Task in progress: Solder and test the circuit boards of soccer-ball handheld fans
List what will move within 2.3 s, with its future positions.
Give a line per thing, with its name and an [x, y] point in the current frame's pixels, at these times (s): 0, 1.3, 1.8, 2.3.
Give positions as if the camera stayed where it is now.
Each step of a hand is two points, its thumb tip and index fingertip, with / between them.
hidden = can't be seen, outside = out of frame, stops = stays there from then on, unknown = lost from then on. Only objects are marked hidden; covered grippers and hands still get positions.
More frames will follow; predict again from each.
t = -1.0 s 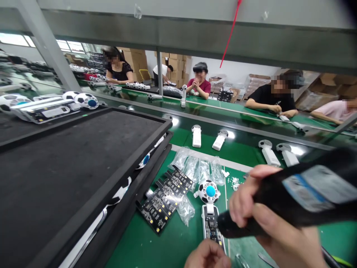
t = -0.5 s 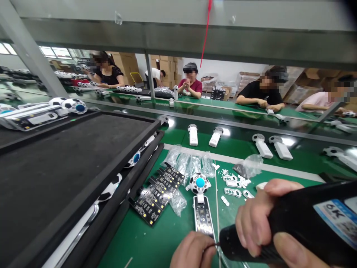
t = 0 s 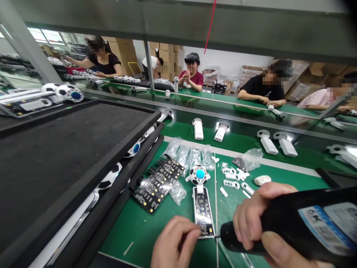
black electric screwdriver: [296, 223] [275, 215] [278, 230] hidden
left hand: [194, 227]/[194, 239] [206, 214]/[206, 226] [203, 218]/[209, 239] [195, 224]/[203, 216]
right hand: [270, 233]/[267, 193] [259, 251]/[241, 193] [304, 234]/[259, 180] unknown

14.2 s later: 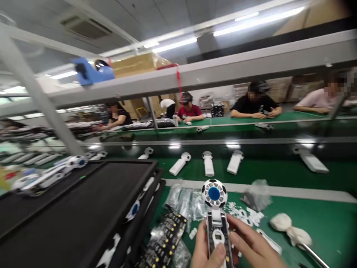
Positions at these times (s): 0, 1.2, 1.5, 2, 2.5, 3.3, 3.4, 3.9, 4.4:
soccer-ball handheld fan: [217, 227] [227, 233] [228, 232] [223, 229] [225, 229] [225, 230] [225, 229] [227, 242] outside
left hand: [222, 245]/[217, 220] [225, 229]/[225, 223] [229, 235]/[225, 222] [228, 235]/[221, 222] [229, 240]/[233, 229] [229, 241]/[227, 226] [230, 242]/[225, 221] [232, 249]/[223, 235] outside/[213, 261]
right hand: [232, 231]/[220, 216] [236, 237]/[229, 218] [236, 234]/[230, 218] [240, 230]/[236, 216] [239, 236]/[234, 219] [244, 237]/[238, 217] [255, 235]/[251, 227] [283, 262]/[277, 263] unknown

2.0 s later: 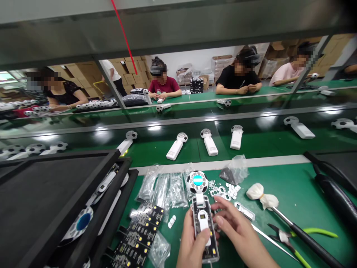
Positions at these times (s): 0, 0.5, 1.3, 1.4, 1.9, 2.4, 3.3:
soccer-ball handheld fan: [201, 217] [204, 218] [204, 222] [204, 221] [206, 230] [198, 263] [196, 265]
left hand: [206, 225]/[199, 208] [208, 234]/[211, 215] [207, 237]/[206, 213] [209, 240]/[203, 208] [211, 240]/[201, 220] outside/[192, 249] outside/[187, 252]
right hand: [219, 215]/[215, 199] [218, 223]/[212, 204] [223, 223]/[217, 202] [234, 216]/[229, 207] [255, 229]/[249, 230] unknown

